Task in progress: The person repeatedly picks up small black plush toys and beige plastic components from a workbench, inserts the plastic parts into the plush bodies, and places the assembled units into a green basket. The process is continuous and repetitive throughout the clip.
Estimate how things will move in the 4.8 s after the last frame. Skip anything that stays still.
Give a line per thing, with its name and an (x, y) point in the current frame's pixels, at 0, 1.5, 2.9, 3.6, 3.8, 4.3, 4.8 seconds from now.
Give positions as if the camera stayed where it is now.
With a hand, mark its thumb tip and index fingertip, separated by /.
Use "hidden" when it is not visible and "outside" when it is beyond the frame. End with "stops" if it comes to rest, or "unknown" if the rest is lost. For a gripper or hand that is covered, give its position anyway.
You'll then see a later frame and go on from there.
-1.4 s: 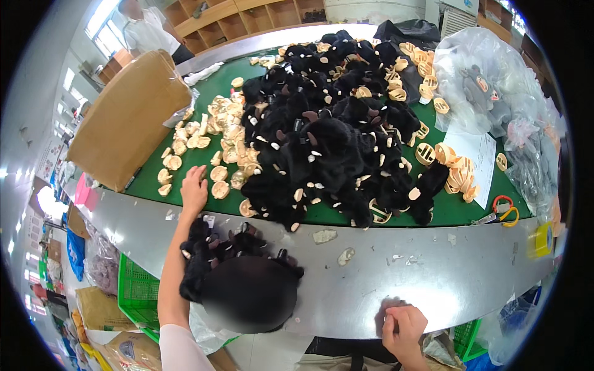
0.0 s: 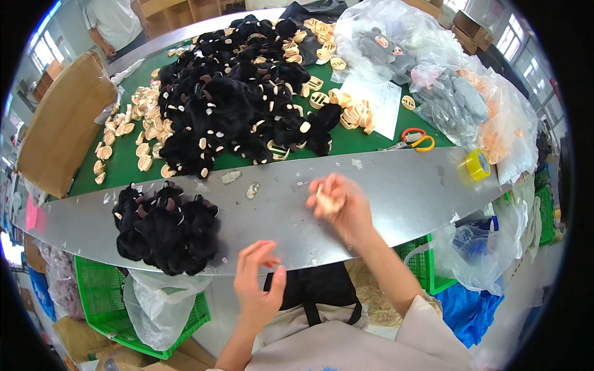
black horned plush toy: hidden (256, 276) (257, 278) (266, 273) (246, 277) (236, 281) (238, 291)
gold and beige domed plastic face piece: (326, 201) (292, 267) (288, 270) (300, 278) (304, 280) (277, 282) (278, 284)
left hand: (283, 268)/(273, 246) (240, 272)/(243, 259) (250, 272)/(231, 247) (256, 295)/(262, 268) (250, 274)/(247, 251) (235, 274)/(235, 252) (232, 283)/(239, 261)
right hand: (332, 184)/(326, 185) (275, 269)/(277, 267) (269, 277)/(271, 271) (274, 299)/(275, 288) (291, 280)/(289, 269) (263, 286)/(259, 267) (266, 283)/(260, 271)

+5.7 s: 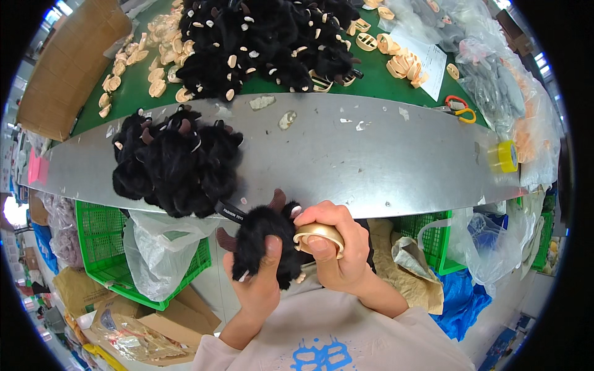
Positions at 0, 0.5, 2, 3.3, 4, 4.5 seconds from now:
black horned plush toy: (266, 243) (274, 233) (289, 245) (291, 243) (288, 236) (282, 244)
gold and beige domed plastic face piece: (318, 240) (306, 231) (336, 238) (317, 243) (345, 232) (329, 248)
left hand: (272, 237)/(273, 225) (286, 233)/(282, 232) (282, 236)/(290, 215) (288, 239)/(297, 243) (268, 228)/(285, 203) (280, 236)/(288, 217)
right hand: (306, 237)/(303, 218) (281, 233)/(302, 203) (328, 236)/(315, 221) (297, 249)/(303, 221) (362, 235)/(319, 221) (314, 251)/(312, 230)

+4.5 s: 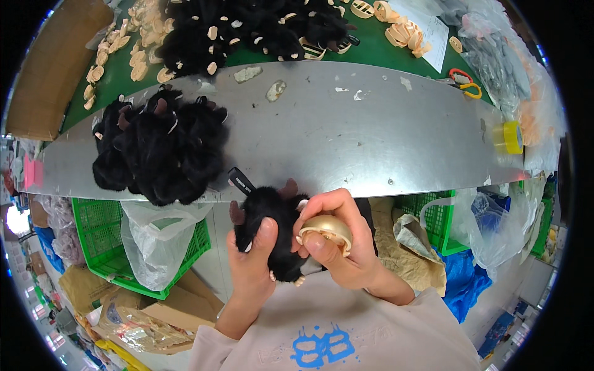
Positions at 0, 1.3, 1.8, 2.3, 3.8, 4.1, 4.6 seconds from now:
black horned plush toy: (272, 230) (266, 219) (283, 237) (297, 243) (288, 230) (287, 227) (297, 224)
gold and beige domed plastic face piece: (325, 235) (292, 224) (323, 222) (322, 221) (319, 229) (317, 222) (320, 223)
left hand: (268, 222)/(279, 199) (262, 222)/(269, 219) (271, 228)/(285, 223) (276, 240)/(290, 221) (288, 232)/(289, 216) (291, 225)/(284, 214) (307, 231)/(289, 218)
right hand: (308, 239)/(306, 213) (266, 242)/(283, 195) (297, 236)/(307, 205) (302, 227)/(308, 203) (305, 241)/(316, 199) (298, 222)/(317, 194) (327, 225)/(325, 185)

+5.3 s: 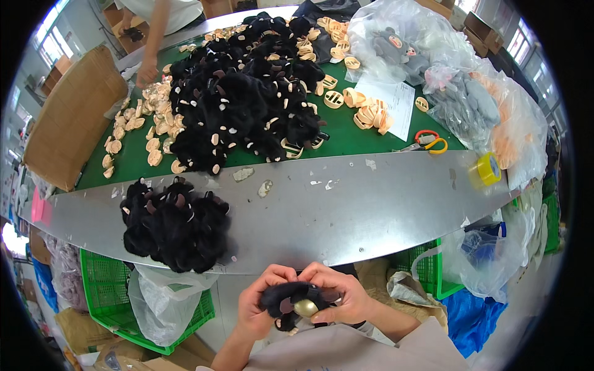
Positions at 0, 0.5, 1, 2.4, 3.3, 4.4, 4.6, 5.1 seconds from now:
black horned plush toy: (290, 302) (290, 305) (292, 316) (298, 303) (279, 290) (284, 253) (281, 255) (279, 256)
beige slotted plastic ring: hidden hidden hidden hidden hidden (387, 123) (386, 123) (379, 142)
left hand: (294, 302)/(292, 288) (290, 307)/(284, 292) (284, 315)/(284, 305) (305, 303)/(283, 309) (287, 296)/(275, 271) (278, 263)/(270, 247) (271, 266)/(264, 248) (267, 269)/(262, 251)
right hand: (313, 324)/(302, 294) (306, 327)/(297, 286) (299, 331)/(301, 301) (301, 306)/(310, 297) (284, 299)/(288, 275) (386, 134)/(399, 109) (385, 134)/(393, 109) (378, 145)/(385, 130)

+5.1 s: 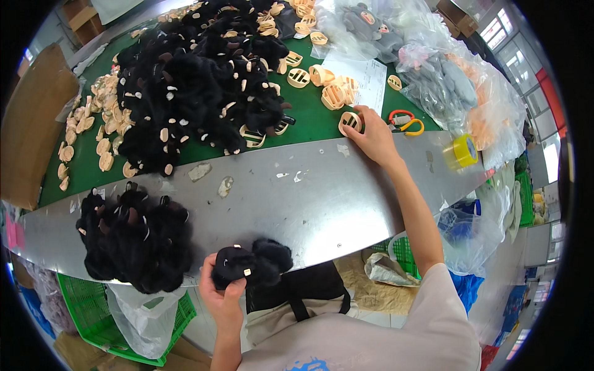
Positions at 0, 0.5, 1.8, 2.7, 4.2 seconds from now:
black horned plush toy: (250, 263) (256, 268) (258, 304) (232, 270) (253, 263)
beige slotted plastic ring: (350, 123) (303, 211) (267, 300) (242, 277) hidden
left hand: (239, 279)/(230, 259) (249, 281)/(238, 260) (272, 303)/(251, 284) (226, 266)/(225, 265) (258, 261)/(249, 265)
right hand: (348, 127)/(357, 110) (305, 213)/(314, 204) (263, 312)/(244, 283) (226, 284)/(249, 264) (256, 222)/(258, 220)

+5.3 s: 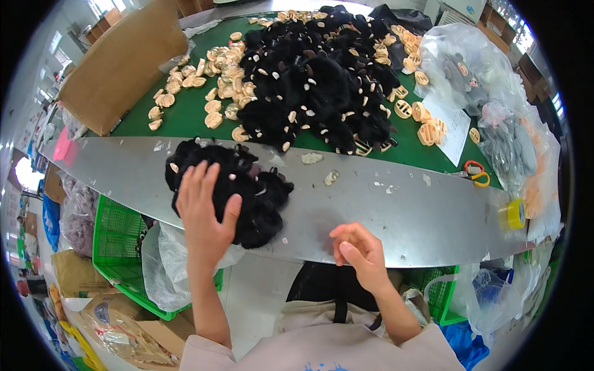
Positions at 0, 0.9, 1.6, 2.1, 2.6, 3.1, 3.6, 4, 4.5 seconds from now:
gold and beige domed plastic face piece: (239, 134) (246, 136) (292, 159) (346, 189) (381, 265) (378, 272) (374, 281) (366, 272) (370, 280)
black horned plush toy: (272, 128) (272, 128) (271, 127) (311, 160) (352, 251) (355, 258) (325, 263) (325, 268) (329, 271)
left hand: (231, 198)/(211, 167) (249, 214)/(223, 184) (257, 250)/(232, 221) (301, 270)/(291, 239) (347, 256)/(347, 228) (349, 288)/(343, 252) (326, 259)/(323, 242) (330, 267)/(330, 248) (331, 269)/(333, 252)
right hand: (343, 241)/(334, 235) (247, 135)/(249, 126) (265, 144)/(270, 130) (332, 160)/(333, 165) (358, 261)/(372, 257) (342, 273)/(350, 260) (361, 282)/(365, 260) (355, 270)/(357, 254) (358, 276)/(358, 263)

